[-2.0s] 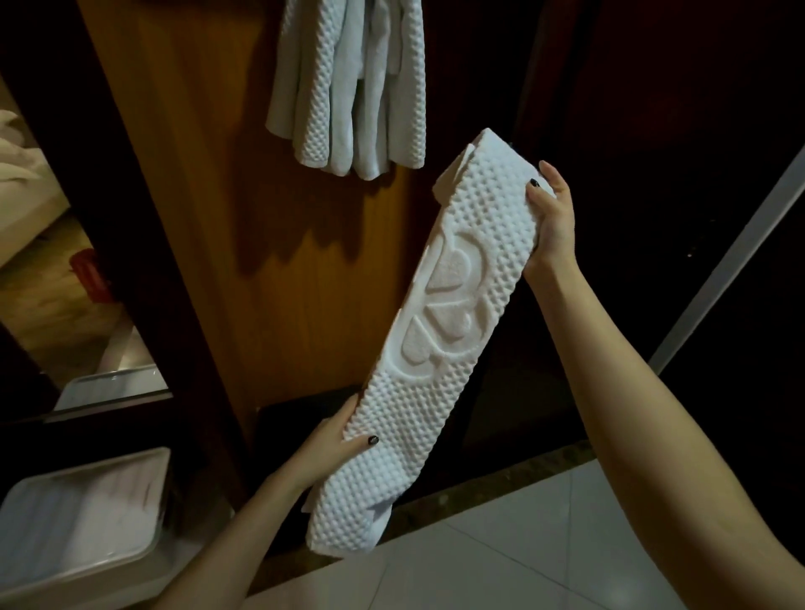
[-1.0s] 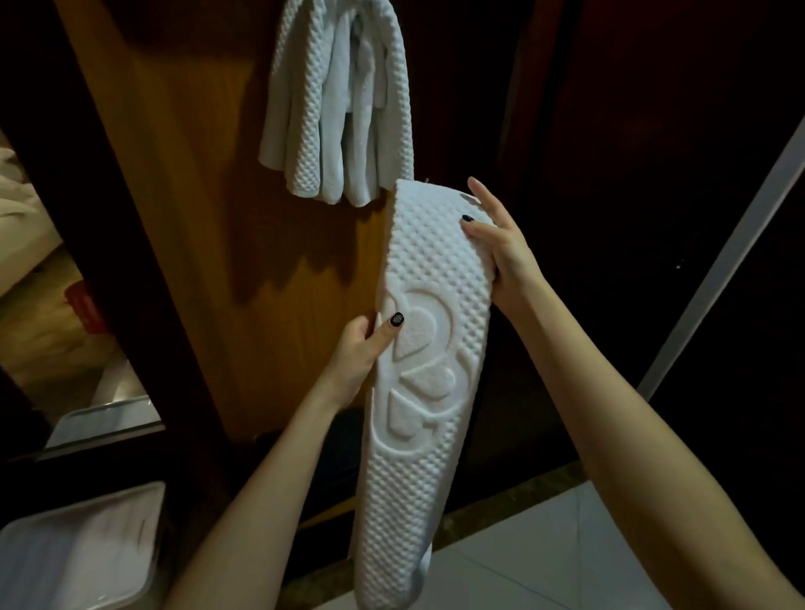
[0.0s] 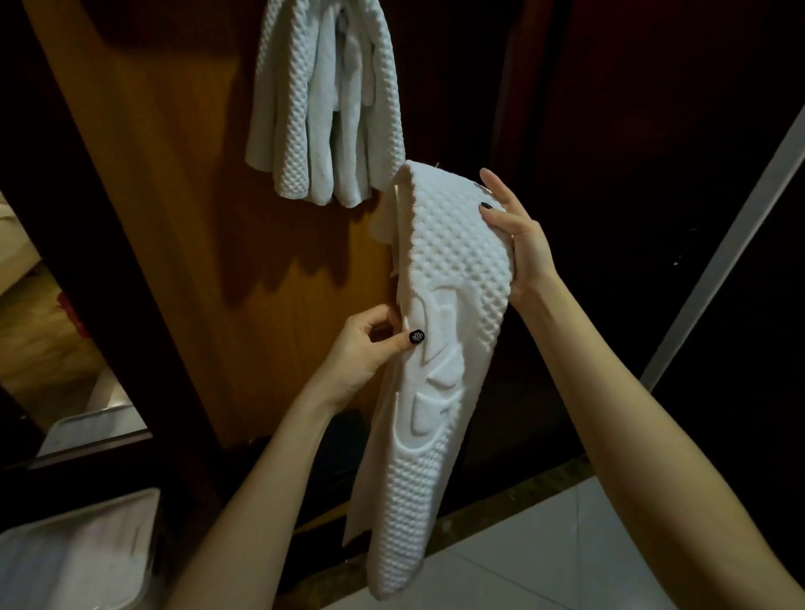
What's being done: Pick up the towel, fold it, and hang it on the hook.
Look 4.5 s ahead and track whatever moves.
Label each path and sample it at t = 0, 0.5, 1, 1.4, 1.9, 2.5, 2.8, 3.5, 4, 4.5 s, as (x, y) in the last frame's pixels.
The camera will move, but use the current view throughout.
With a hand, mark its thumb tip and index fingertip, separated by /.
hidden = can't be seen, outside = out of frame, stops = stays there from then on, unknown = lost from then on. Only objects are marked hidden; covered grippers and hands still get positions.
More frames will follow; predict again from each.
white textured towel with embossed logo: (440, 352) (446, 347) (439, 397) (416, 369) (419, 320) (425, 303) (422, 302) (412, 356) (403, 378) (418, 373)
left hand: (427, 332)/(416, 334) (425, 320)/(412, 276) (414, 306)/(411, 282) (383, 330)/(357, 303) (378, 420)/(390, 424) (345, 432)/(361, 426) (351, 392)/(361, 396) (394, 330)/(391, 320) (378, 306)/(390, 302) (382, 325)/(401, 321)
right hand: (474, 216)/(476, 178) (473, 200)/(478, 163) (464, 330)/(475, 291) (458, 297)/(473, 260) (467, 268)/(489, 244) (479, 255)/(499, 232) (476, 244)/(474, 228) (434, 273)/(434, 262) (436, 295)/(428, 262) (444, 303)/(443, 269)

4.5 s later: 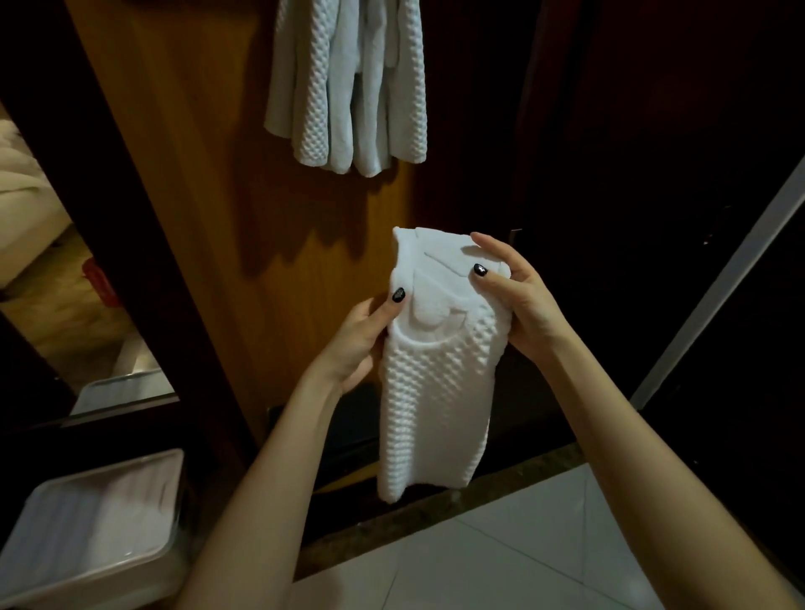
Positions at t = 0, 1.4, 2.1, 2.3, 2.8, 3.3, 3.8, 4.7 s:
white textured towel with embossed logo: (440, 340) (464, 331) (475, 314) (476, 323) (484, 327) (481, 310) (449, 297) (440, 316)
left hand: (405, 291)/(423, 289) (429, 289)/(423, 274) (428, 367)/(431, 350) (442, 382)/(447, 366) (419, 426)/(403, 435) (373, 382)/(379, 378) (414, 385)/(381, 402) (323, 339)/(323, 353)
right hand: (470, 269)/(470, 234) (512, 222)/(512, 194) (514, 207)/(509, 174) (509, 212)/(505, 184) (526, 236)/(525, 213) (545, 237)/(549, 218) (517, 230)/(532, 206) (541, 264)/(521, 258)

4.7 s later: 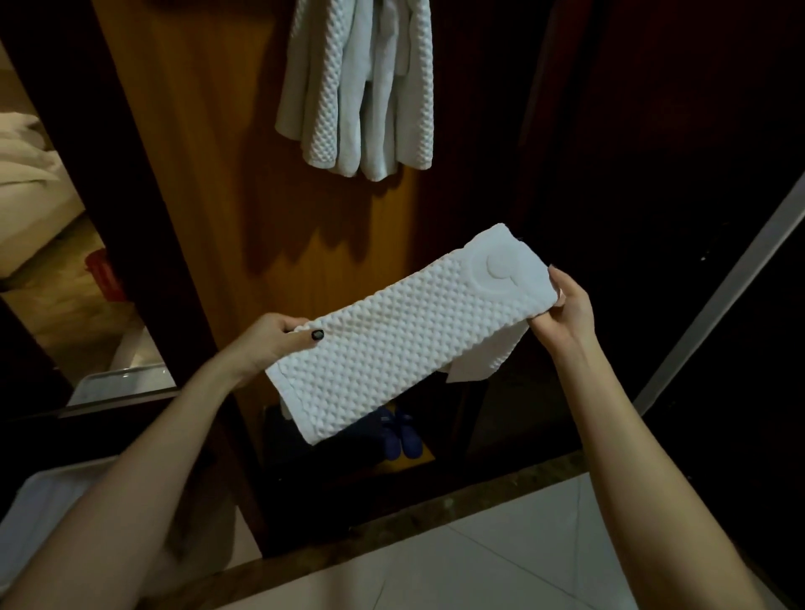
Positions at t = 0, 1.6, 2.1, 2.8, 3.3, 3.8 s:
white textured towel with embossed logo: (440, 317) outside outside outside outside outside
right hand: (540, 270)/(522, 264) outside unknown

